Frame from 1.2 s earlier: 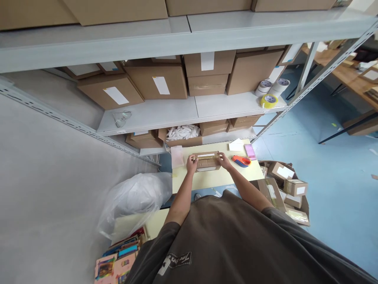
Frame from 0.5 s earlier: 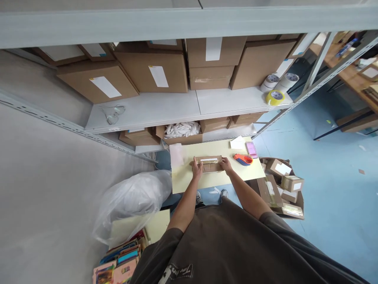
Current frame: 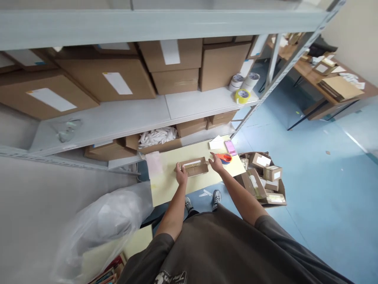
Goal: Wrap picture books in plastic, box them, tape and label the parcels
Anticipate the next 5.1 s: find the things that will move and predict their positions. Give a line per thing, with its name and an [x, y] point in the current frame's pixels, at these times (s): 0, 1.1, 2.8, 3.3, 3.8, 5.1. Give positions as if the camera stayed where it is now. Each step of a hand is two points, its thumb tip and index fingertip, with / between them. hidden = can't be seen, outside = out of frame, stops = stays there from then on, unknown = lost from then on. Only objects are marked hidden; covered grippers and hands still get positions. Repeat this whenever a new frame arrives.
small brown cardboard box: [193, 167] [199, 165] [196, 172] [196, 172] [197, 171] [204, 167]
orange and blue tape dispenser: [224, 159] [218, 155] [203, 165] [200, 167] [198, 166] [234, 156]
left hand: [183, 166]/[178, 162] [186, 165]/[182, 163] [182, 165]/[184, 168] [181, 169]/[182, 172] [186, 170]/[179, 165] [194, 174]/[191, 160]
right hand: [210, 160]/[209, 153] [219, 158]/[218, 155] [203, 168]/[207, 166] [200, 170]/[205, 167] [198, 168]/[203, 166] [233, 159]/[236, 154]

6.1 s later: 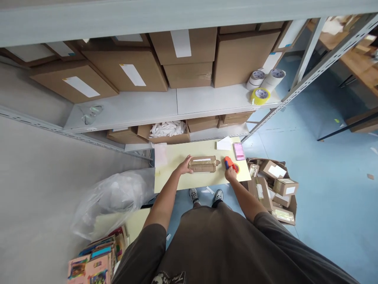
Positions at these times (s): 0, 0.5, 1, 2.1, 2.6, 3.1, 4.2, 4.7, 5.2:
small brown cardboard box: [204, 164] [202, 165] [197, 162] [198, 158] [197, 159] [198, 157] stops
left hand: [193, 173]/[193, 157] [196, 164]/[191, 156] [185, 154]/[185, 153] [187, 168]/[185, 161] [193, 157]/[193, 160] [195, 169]/[187, 153] [197, 166]/[185, 154] [160, 158]/[157, 154] unknown
right hand: [227, 170]/[230, 166] [211, 163]/[214, 160] [211, 155]/[213, 153] unknown

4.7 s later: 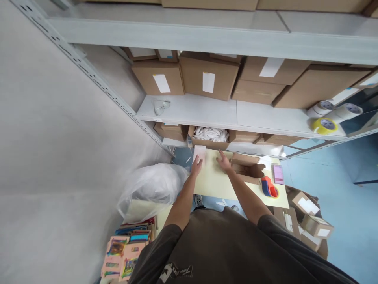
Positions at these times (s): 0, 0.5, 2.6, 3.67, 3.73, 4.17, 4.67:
pink plastic-wrapped book: [200, 155] [196, 155] [239, 166] [240, 166] [240, 166] [240, 166] hidden
right hand: [217, 158]/[217, 151] [199, 162]/[200, 157] unknown

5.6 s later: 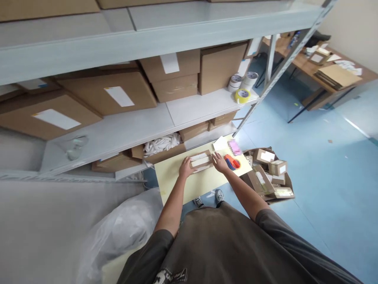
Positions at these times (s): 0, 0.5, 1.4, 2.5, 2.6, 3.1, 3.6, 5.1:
small brown cardboard box: [200, 161] [205, 161] [212, 162] [210, 167] [210, 167] [210, 167] [210, 164] [200, 167]
orange and blue tape dispenser: [232, 163] [230, 161] [222, 155] [215, 160] [215, 160] [218, 160] [216, 160] [206, 160]
left hand: [197, 170]/[192, 158] [200, 170]/[197, 159] [206, 172]/[203, 160] [203, 160]/[205, 162] [203, 160]/[205, 162] [189, 167]/[192, 169] [197, 167]/[196, 166] [186, 166]/[189, 168]
right hand: [213, 161]/[211, 154] [237, 160]/[236, 155] [224, 157]/[226, 157] [216, 163]/[220, 161] [216, 162]/[220, 161] [219, 164]/[223, 161] [215, 163]/[220, 160] [205, 164]/[211, 160]

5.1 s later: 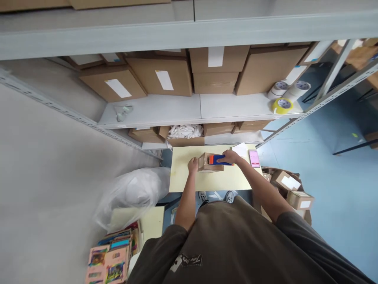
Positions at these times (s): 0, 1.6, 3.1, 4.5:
orange and blue tape dispenser: [218, 159] [214, 159] [213, 156] [242, 168]
right hand: [216, 162]/[223, 160] [211, 160]/[219, 157] [209, 158]/[216, 153] [227, 161]/[224, 158]

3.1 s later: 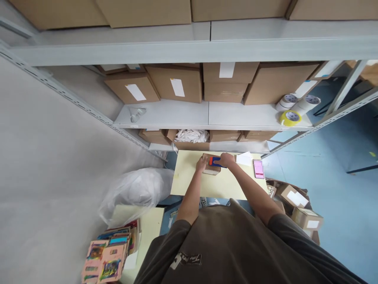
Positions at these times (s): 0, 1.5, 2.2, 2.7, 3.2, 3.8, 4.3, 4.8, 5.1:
orange and blue tape dispenser: [217, 162] [245, 177] stops
white shipping label: [244, 159] [244, 159] [244, 159] [244, 159] [242, 157] [241, 156] [229, 155] [227, 154] [221, 151]
right hand: [213, 163]/[220, 160] [231, 168]/[228, 165] [230, 180]/[228, 174] [247, 166]/[248, 159] [243, 168]/[243, 161] [251, 161]/[249, 154] [240, 156]/[240, 157] [245, 155]/[245, 154] [244, 154]/[243, 154]

